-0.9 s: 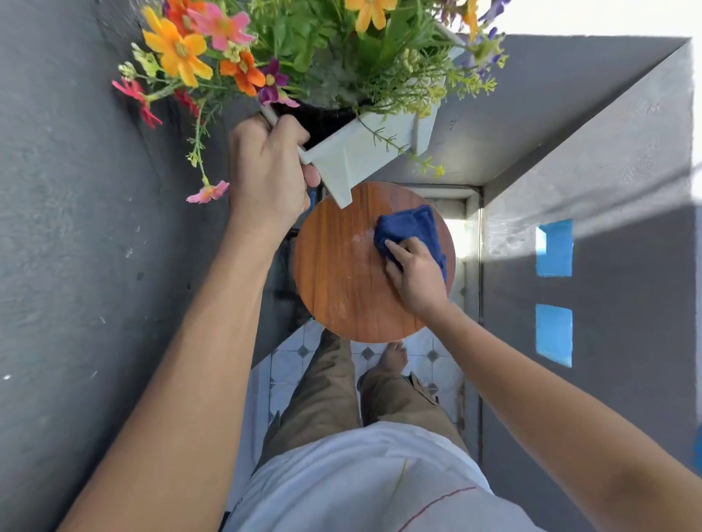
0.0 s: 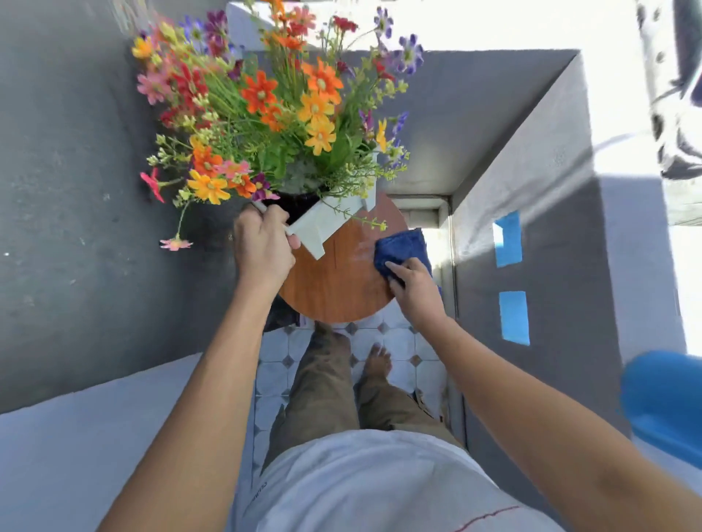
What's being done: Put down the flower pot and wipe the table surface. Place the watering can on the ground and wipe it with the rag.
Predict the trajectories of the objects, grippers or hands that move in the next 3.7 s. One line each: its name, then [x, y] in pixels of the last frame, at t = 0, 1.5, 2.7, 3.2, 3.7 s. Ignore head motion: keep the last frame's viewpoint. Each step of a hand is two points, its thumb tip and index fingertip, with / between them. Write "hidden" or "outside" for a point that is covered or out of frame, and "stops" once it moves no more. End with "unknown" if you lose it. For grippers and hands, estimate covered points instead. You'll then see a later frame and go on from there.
white flower pot with colorful flowers: [302, 181] [299, 223] [299, 223] [299, 223] hidden
dark blue rag: [401, 253] outside outside [468, 323] [446, 312]
blue watering can: [667, 400] outside [549, 328] [421, 279] [417, 272]
left hand: [279, 214]/[288, 221] outside [609, 306]/[599, 334] [431, 287]/[424, 290] [423, 277]/[417, 279]
right hand: [392, 280]/[390, 264] outside outside [481, 313]/[478, 303] [459, 308]/[452, 299]

